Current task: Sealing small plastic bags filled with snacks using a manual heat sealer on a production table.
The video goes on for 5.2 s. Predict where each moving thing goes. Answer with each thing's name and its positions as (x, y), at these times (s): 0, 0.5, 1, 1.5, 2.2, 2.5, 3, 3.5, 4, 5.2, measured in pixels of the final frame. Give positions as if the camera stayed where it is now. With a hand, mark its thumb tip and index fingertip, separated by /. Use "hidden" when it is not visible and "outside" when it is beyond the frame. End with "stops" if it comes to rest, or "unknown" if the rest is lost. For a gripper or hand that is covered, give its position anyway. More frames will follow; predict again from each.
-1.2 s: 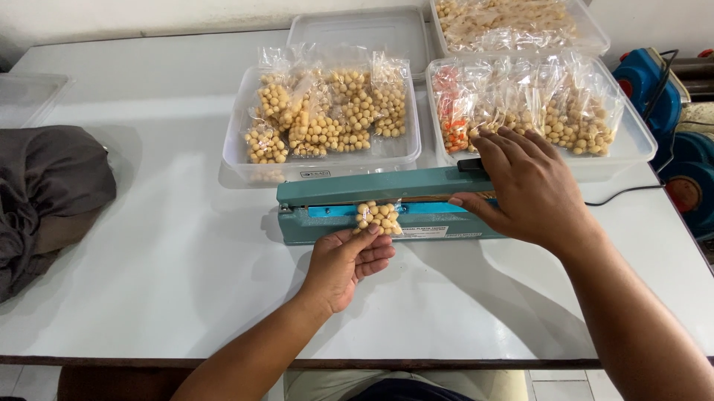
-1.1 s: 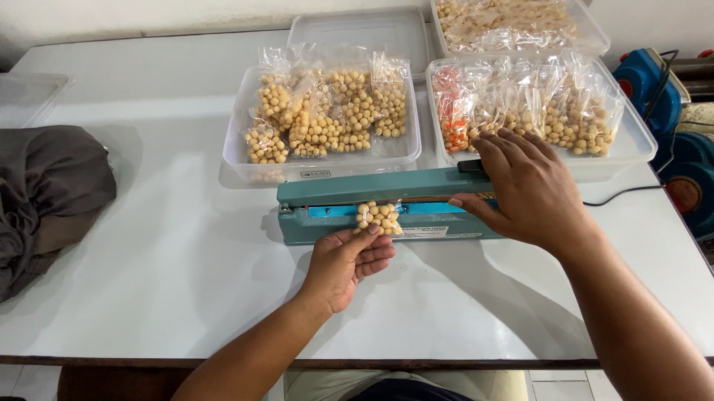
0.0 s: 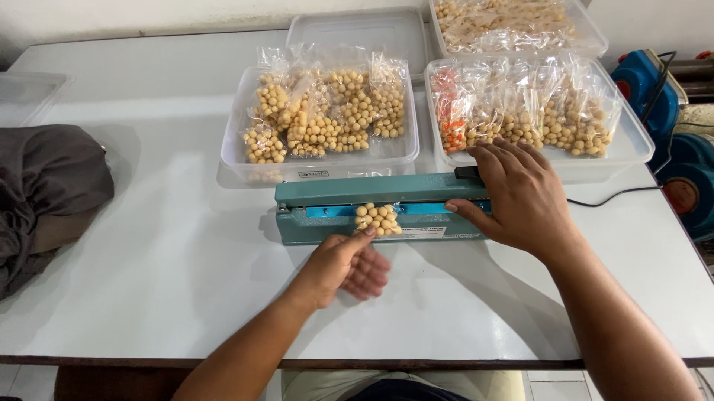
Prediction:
teal heat sealer lever with black handle: (407, 187) (408, 189) (408, 188) (408, 190) (408, 189) (408, 189) (408, 189) (410, 188) (414, 164) (418, 160)
left hand: (374, 227)/(390, 268) (393, 235)/(366, 169) (405, 249)/(370, 169) (407, 249)/(370, 170) (406, 249)/(369, 169) (407, 250)/(370, 169) (405, 252)/(369, 167) (398, 251)/(366, 168) (396, 251)/(349, 172) (359, 225)/(367, 252)
right hand: (448, 205)/(470, 150) (438, 214)/(468, 154) (438, 216)/(467, 154) (438, 215)/(467, 153) (438, 216)/(468, 155) (439, 216)/(468, 157) (439, 217)/(469, 157) (442, 214)/(472, 149) (439, 175)/(480, 107) (388, 216)/(382, 230)

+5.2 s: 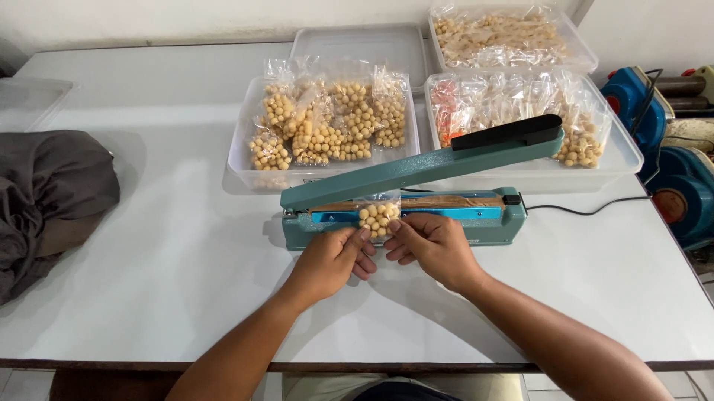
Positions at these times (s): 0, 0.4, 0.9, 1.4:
small clear bag of round snacks: (379, 215) (375, 217) (390, 228) (391, 228)
left hand: (365, 230)/(372, 256) (372, 232)/(380, 255) (391, 259)/(384, 240) (391, 254)/(382, 238)
right hand: (392, 222)/(387, 235) (389, 224)/(388, 241) (400, 257)/(406, 243) (401, 253)/(405, 238)

